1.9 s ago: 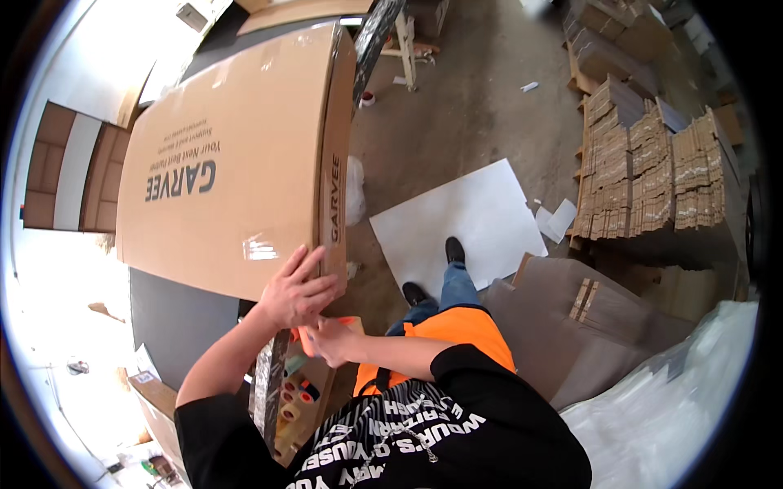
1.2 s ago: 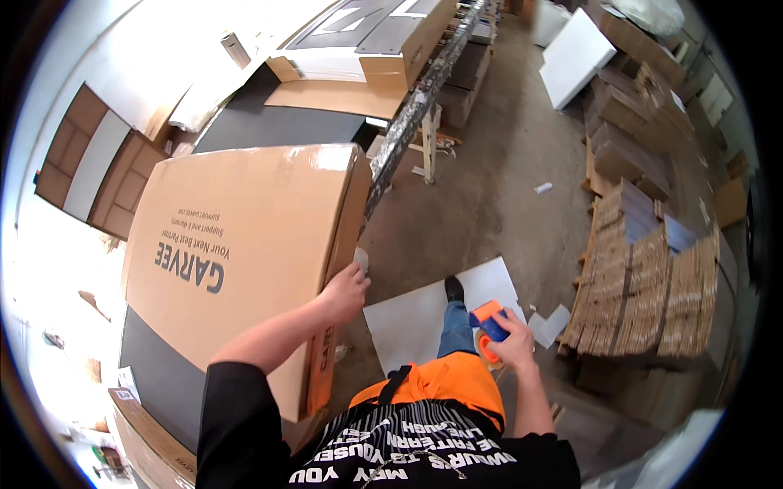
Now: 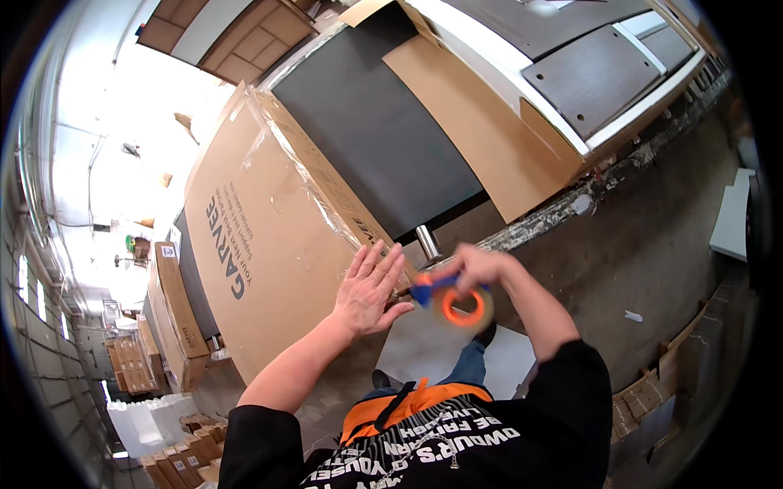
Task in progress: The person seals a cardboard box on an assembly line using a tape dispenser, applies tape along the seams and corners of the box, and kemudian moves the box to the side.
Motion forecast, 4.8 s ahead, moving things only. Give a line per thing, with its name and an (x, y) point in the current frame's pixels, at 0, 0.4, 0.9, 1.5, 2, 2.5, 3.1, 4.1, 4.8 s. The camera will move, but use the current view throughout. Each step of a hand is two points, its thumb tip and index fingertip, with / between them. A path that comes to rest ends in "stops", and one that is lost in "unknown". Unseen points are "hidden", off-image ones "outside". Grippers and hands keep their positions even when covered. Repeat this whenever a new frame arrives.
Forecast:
orange and blue tape dispenser: (454, 301) (376, 368) (452, 360) (351, 324) (239, 391) (213, 329) (193, 282) stops
taped GARVEE cardboard box: (275, 238) (275, 238) (275, 252) (284, 250) (296, 222) (272, 208) (249, 207) (242, 227) (240, 224)
left hand: (412, 306)/(396, 253) (408, 302)/(398, 281) (408, 289)/(385, 245) (281, 365)/(272, 359) (208, 323)/(205, 316) (226, 343)/(217, 341) (229, 326)/(227, 327) (206, 266)/(205, 271) (270, 300)/(255, 284)
right hand: (459, 300)/(429, 283) (392, 376)/(378, 367) (465, 357)/(478, 304) (417, 308)/(406, 270) (292, 399)/(289, 359) (236, 323)/(231, 304) (352, 126)/(385, 114) (309, 332)/(316, 322) (281, 208)/(300, 170)

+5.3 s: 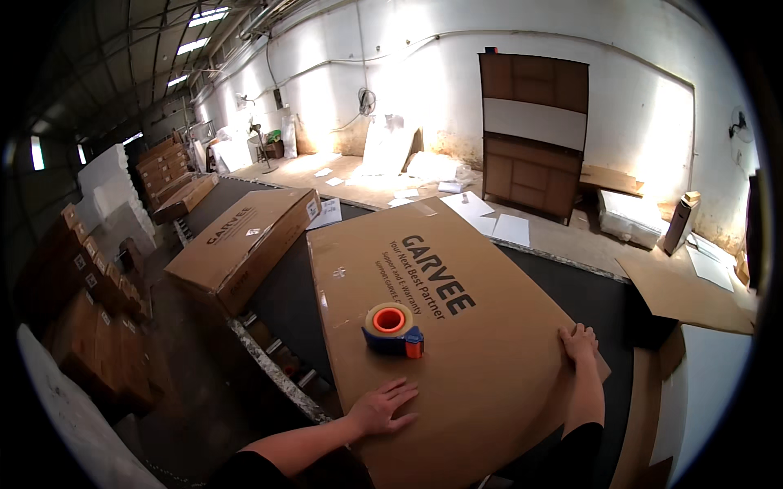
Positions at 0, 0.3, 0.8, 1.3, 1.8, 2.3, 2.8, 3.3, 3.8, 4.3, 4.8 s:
orange and blue tape dispenser: (393, 331) (393, 331) (393, 331) (393, 331) (393, 331) (393, 331) (446, 401) (499, 420) (510, 457) (437, 461) (394, 486)
taped GARVEE cardboard box: (440, 336) (429, 341) (379, 396) (404, 386) (392, 398) (380, 356) (324, 324) stops
left hand: (415, 416)/(414, 392) (384, 411)/(384, 386) (298, 460)/(310, 413) (340, 451)/(351, 434) (382, 487)/(413, 455) (395, 485)/(436, 469) outside/(467, 476) outside/(469, 477) (408, 459)/(432, 447) (406, 434)/(420, 422) (364, 447)/(386, 427)
right hand: (561, 330)/(578, 330) (562, 348)/(576, 354) (480, 484)/outside outside outside/(463, 488) (356, 343)/(339, 330) (427, 432)/(444, 410) (506, 423)/(515, 414) (509, 470)/(521, 441) (426, 448)/(444, 444) (368, 468)/(383, 472)

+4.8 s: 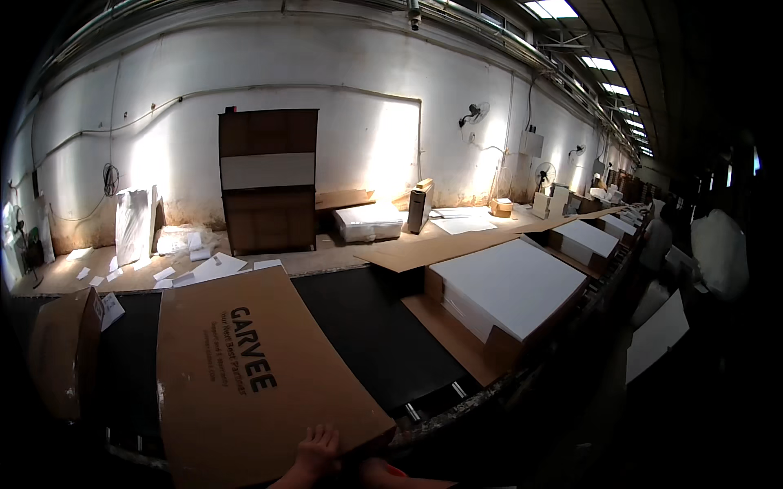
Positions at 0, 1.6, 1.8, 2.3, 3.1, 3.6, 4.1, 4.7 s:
orange and blue tape dispenser: (385, 472) outside outside outside outside outside outside outside
left hand: (339, 463)/(335, 436) outside/(186, 454) outside/(190, 457) outside/(194, 463) (356, 456)/(351, 427) (371, 452)/(369, 450) (304, 485)/(307, 473) outside
right hand: (356, 481)/(366, 475) outside outside outside (423, 487)/(401, 471) outside/(344, 476) outside outside

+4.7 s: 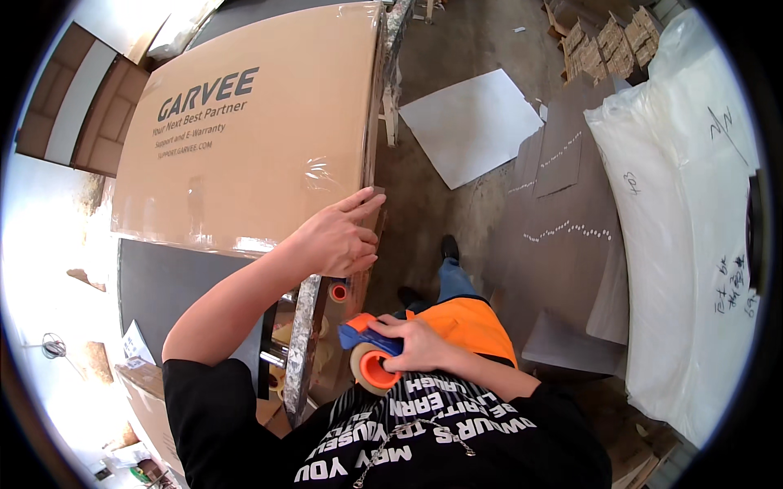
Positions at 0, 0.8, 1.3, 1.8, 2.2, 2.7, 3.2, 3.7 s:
orange and blue tape dispenser: (372, 356) (396, 260) (304, 318) (453, 225) (486, 179) (435, 53) (392, 34) (408, 108)
taped GARVEE cardboard box: (257, 141) (257, 141) (257, 141) (257, 141) (258, 128) (275, 75) (285, 32) (281, 67)
left hand: (374, 258)/(368, 254) (359, 290)/(357, 213) (361, 291)/(366, 227) (378, 282)/(364, 221) (373, 173)/(375, 151) (387, 64)/(361, 21) (401, 55)/(343, 34) (374, 71)/(356, 61)
right hand: (385, 365)/(370, 324) (410, 264)/(392, 228) (317, 335)/(293, 313) (460, 237)/(451, 201) (491, 190)/(485, 162) (447, 68)/(426, 60) (395, 48)/(364, 59) (424, 130)/(409, 141)

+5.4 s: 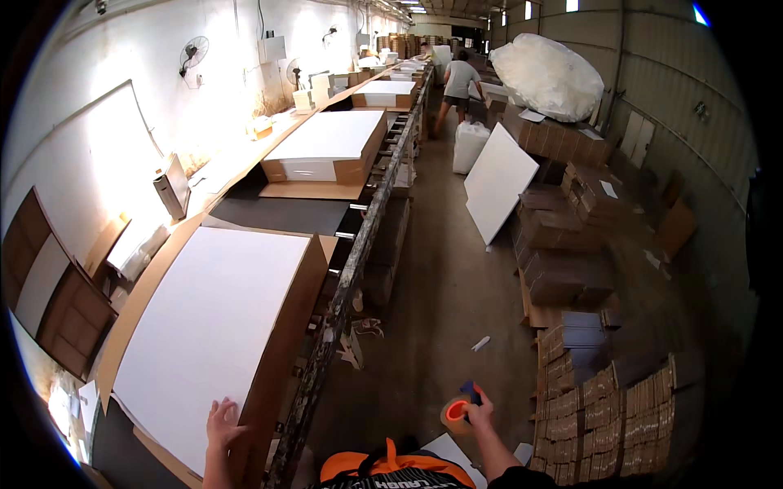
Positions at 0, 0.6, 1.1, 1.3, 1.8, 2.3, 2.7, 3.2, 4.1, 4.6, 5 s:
orange and blue tape dispenser: (461, 410) (425, 312) (331, 226) (317, 228) (293, 240) stops
GARVEE cardboard box with large lid flap: (214, 342) (214, 342) (214, 342) (214, 342) (214, 342) (214, 342) (214, 342) (214, 342) (214, 342) (214, 342) (208, 391)
white foam sheet: (206, 336) (206, 336) (206, 336) (206, 336) (216, 364) (211, 369) (201, 373) (188, 376) (196, 382) stops
left hand: (253, 415)/(233, 393) (204, 325)/(159, 235) (324, 184)/(318, 178) (279, 244)/(245, 232) (279, 399)/(237, 379) (275, 376)/(227, 370) (252, 357)/(227, 357) (211, 442)/(184, 456) (257, 371)/(234, 370) (263, 398)/(239, 396) (255, 387)/(234, 387)
right hand: (465, 412)/(478, 395) (431, 310)/(435, 297) (334, 224)/(339, 216) (321, 229)/(325, 222) (301, 276)/(280, 264) (286, 321)/(260, 304) (275, 331)/(249, 318) (277, 332)/(252, 320) (265, 361)/(241, 350) (214, 215)/(223, 224) (196, 225)/(200, 225)

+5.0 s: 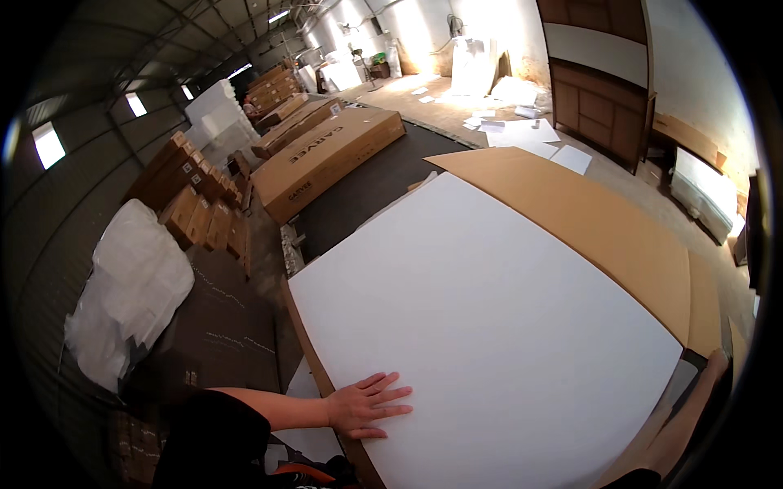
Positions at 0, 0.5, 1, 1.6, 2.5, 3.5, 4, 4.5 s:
GARVEE cardboard box with large lid flap: (483, 336) (468, 329) (453, 328) (475, 336) (472, 320) (351, 349) (417, 365) (429, 387)
left hand: (388, 430)/(410, 404) (389, 421)/(411, 394) (400, 420)/(421, 393) (379, 414)/(397, 390) unknown
right hand: (715, 331)/(715, 337) (702, 348)/(706, 351) unknown

